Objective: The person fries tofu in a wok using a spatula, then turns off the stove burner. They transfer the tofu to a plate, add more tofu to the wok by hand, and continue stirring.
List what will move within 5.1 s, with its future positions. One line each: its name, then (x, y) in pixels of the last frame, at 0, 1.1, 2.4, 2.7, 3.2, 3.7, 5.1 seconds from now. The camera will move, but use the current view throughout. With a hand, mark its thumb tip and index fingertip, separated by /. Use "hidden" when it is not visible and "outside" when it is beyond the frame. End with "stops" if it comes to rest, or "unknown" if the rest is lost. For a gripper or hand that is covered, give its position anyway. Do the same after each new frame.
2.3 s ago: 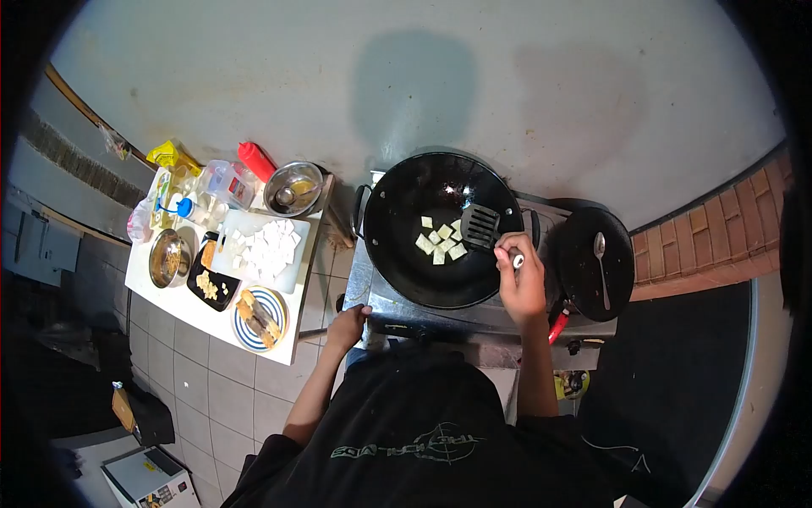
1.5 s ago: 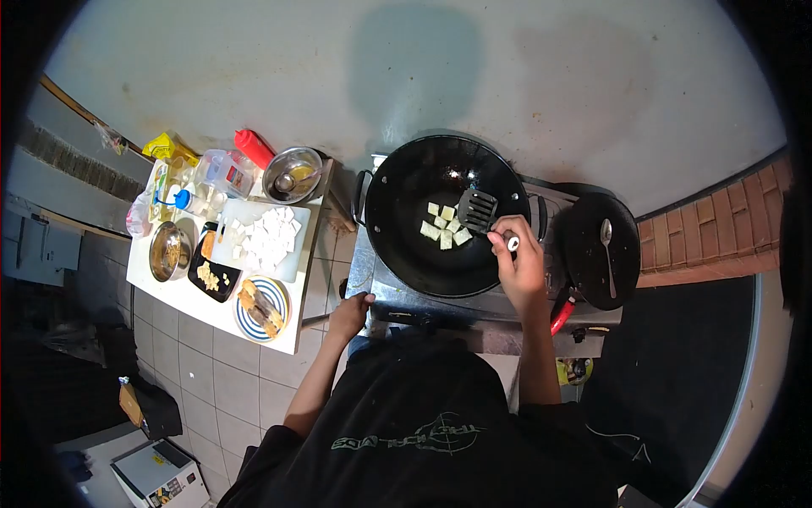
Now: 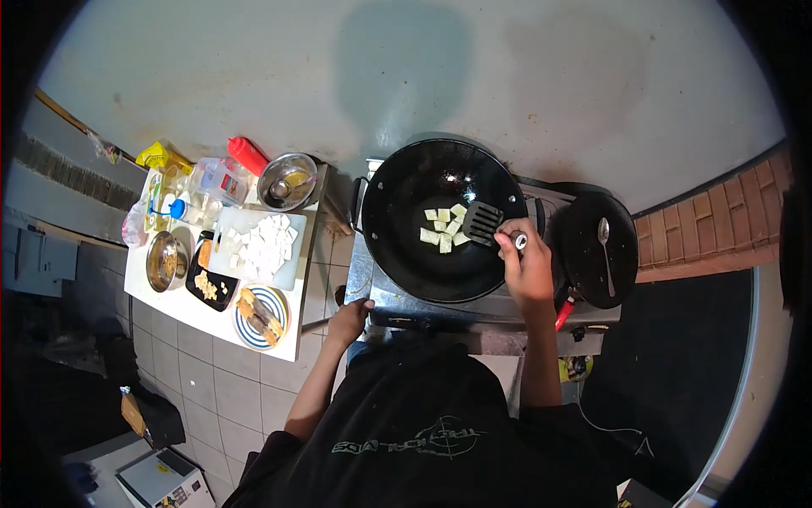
black slotted spatula: (494, 230) (488, 232) (476, 228) (484, 227) (466, 234) (474, 231) (475, 215)
batch of fried tofu cubes: (444, 227) (444, 227) (444, 227) (444, 227) (444, 227) (444, 227) (425, 224)
right hand: (498, 234)/(507, 233) (494, 242)/(502, 239) (479, 241)/(489, 238) (486, 240)/(497, 237) (468, 245)/(479, 242) (477, 238)/(486, 237) (495, 191)/(492, 203)

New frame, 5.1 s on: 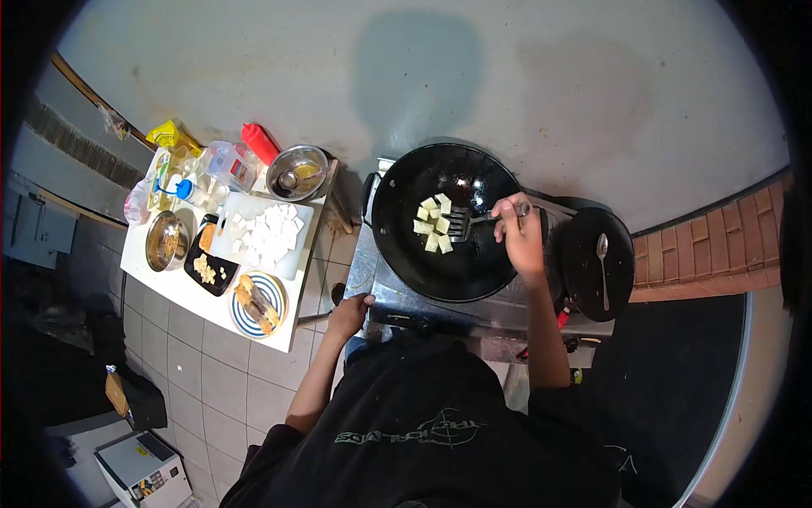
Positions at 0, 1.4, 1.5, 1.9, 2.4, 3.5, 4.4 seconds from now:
black slotted spatula: (483, 218) (514, 229) (517, 235) (496, 229) (491, 218) (472, 238) (480, 245)
batch of fried tofu cubes: (434, 224) (443, 233) (443, 233) (439, 231) (441, 230) (444, 240) (448, 239)
right hand: (505, 196)/(500, 208) (531, 199)/(536, 205) (528, 197)/(535, 204) (514, 201)/(514, 212) (502, 221)/(504, 220) (479, 271)/(485, 268) (475, 288)/(482, 281)

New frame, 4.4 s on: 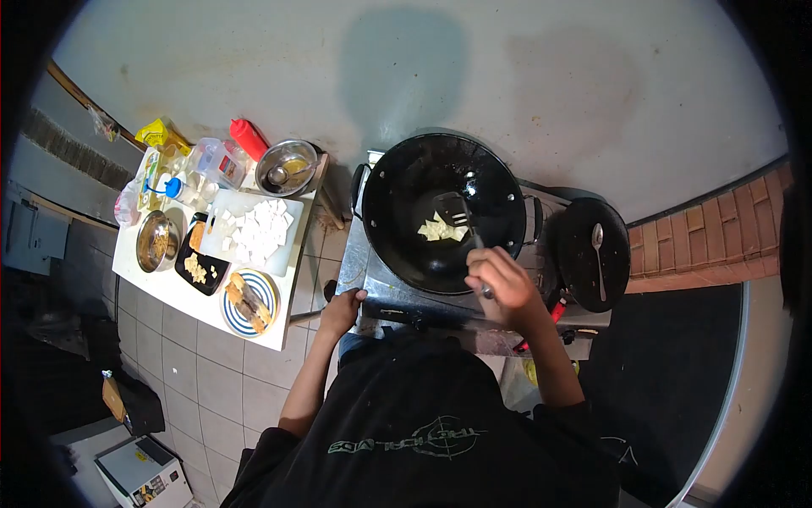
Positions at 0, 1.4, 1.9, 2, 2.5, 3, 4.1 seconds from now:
black slotted spatula: (473, 234) (473, 213) (478, 213) (481, 213) (502, 225) (494, 237) (466, 219)
batch of fried tofu cubes: (440, 230) (428, 214) (433, 217) (433, 217) (433, 217) (433, 217) (435, 199)
right hand: (470, 278)/(476, 271) (497, 202)/(493, 215) (485, 239)/(489, 239) (492, 237)/(495, 239) (517, 214)/(521, 222) (503, 217)/(511, 231) (479, 211)/(485, 224)

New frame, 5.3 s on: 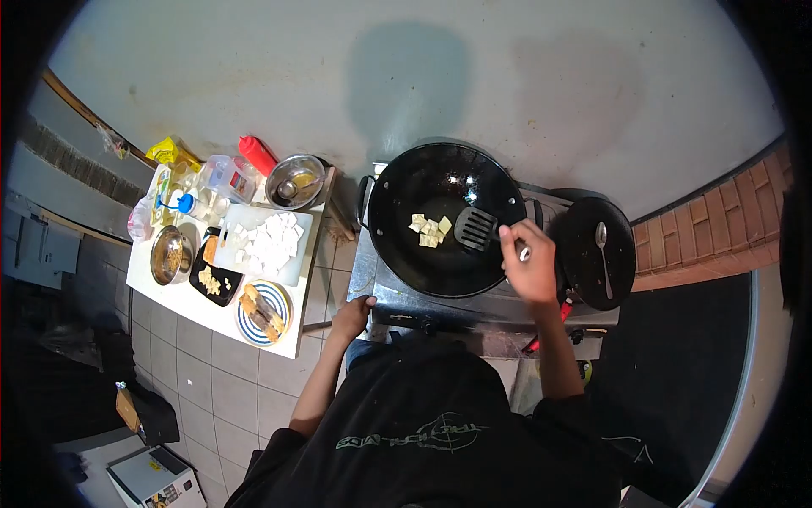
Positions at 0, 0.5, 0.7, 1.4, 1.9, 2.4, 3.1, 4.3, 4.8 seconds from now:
black slotted spatula: (492, 237) (491, 226) (477, 228) (462, 226) (453, 223) (461, 262) (468, 277) (511, 266) (512, 262)
batch of fried tofu cubes: (430, 230) (430, 230) (428, 227) (417, 212) (404, 206) (409, 235) (412, 263) hidden hidden
left hand: (372, 294)/(366, 303) (372, 294)/(366, 303) (373, 294)/(367, 304) (374, 296)/(368, 301) (372, 294)/(367, 304) (373, 296)/(364, 306) (382, 346)/(376, 350) (429, 333)/(419, 331) (431, 333)/(422, 331)
right hand: (501, 230)/(510, 239) (508, 186)/(513, 210) (505, 194)/(507, 215) (492, 210)/(485, 219) (483, 220)/(474, 223) (490, 268)/(481, 266) (505, 295)/(498, 290) (527, 283)/(522, 264) (528, 279)/(523, 261)

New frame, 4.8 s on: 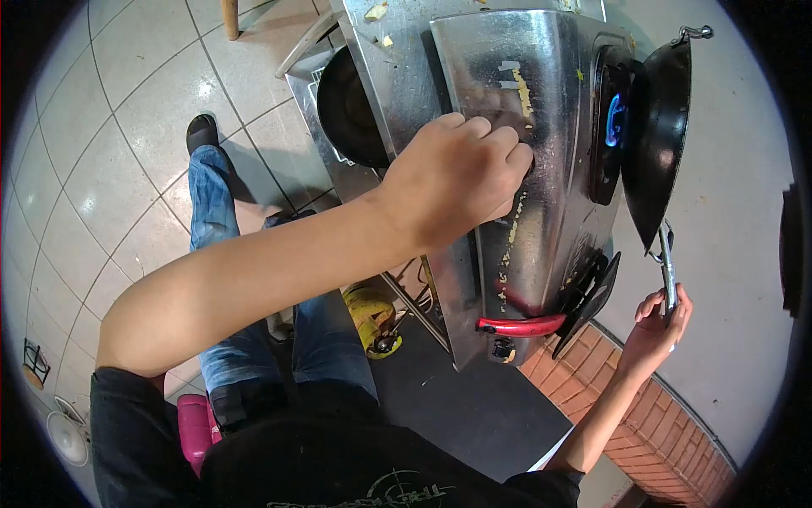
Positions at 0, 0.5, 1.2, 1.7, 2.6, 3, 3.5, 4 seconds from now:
black slotted spatula: (667, 264) (667, 265) (680, 244) (705, 247) (724, 252) (734, 242) (721, 212) (718, 188)
batch of fried tofu cubes: hidden hidden (686, 146) (728, 185) (754, 193) (759, 182) (740, 149) (736, 127)
black stove burner knob: (527, 163) (526, 160) (506, 176) stops
left hand: (504, 185)/(501, 165) (501, 186)/(499, 166) (94, 285)/(76, 286) (707, 119)/outside unknown
right hand: (684, 306)/(676, 280) (684, 306)/(675, 279) (676, 299)/(669, 284) (690, 286)/(690, 278) (708, 285)/(708, 278) (713, 285)/(715, 279) (706, 252)/(705, 247) (708, 222)/(709, 216)

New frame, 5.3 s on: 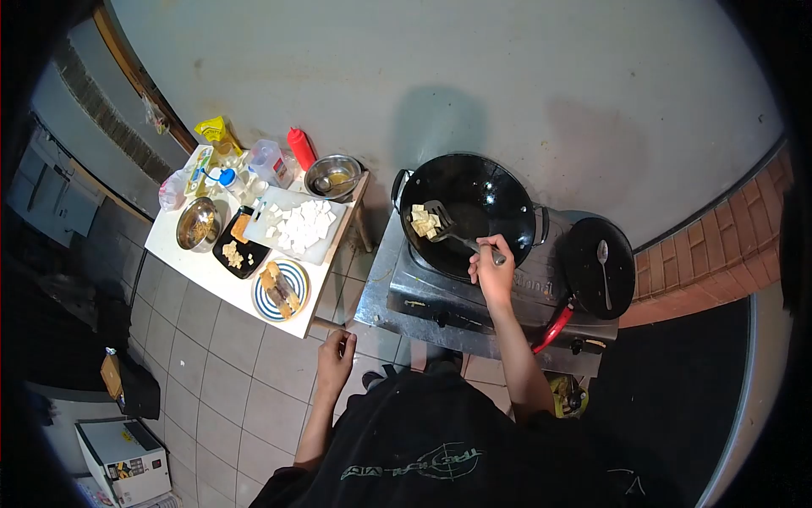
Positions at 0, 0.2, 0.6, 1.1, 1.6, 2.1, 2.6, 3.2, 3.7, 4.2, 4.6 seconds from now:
black slotted spatula: (458, 237) (456, 235) (450, 240) (456, 241) (465, 247) (479, 228) (449, 218) (261, 250) (229, 254) (220, 251) (228, 239)
batch of fried tofu cubes: (425, 221) (424, 217) (421, 218) (423, 222) (430, 229) (432, 214) (399, 216) (260, 247) (243, 255) stops
left hand: (353, 332)/(350, 338) (355, 331)/(351, 337) (352, 330)/(348, 337) (350, 331)/(346, 336) (349, 328)/(346, 333) (332, 327)/(330, 332) (311, 346)/(313, 353) (213, 321)/(215, 328) (199, 349)/(201, 356) (199, 349)/(202, 356) (214, 332)/(217, 338)
right hand: (481, 239)/(477, 241) (478, 237)/(474, 238) (468, 243)/(466, 247) (480, 241)/(477, 242) (500, 245)/(493, 248) (527, 222)/(514, 225) (502, 197)/(490, 209) (286, 241)/(285, 246) (235, 257)/(236, 256) (225, 272)/(226, 264) (245, 264)/(245, 259)

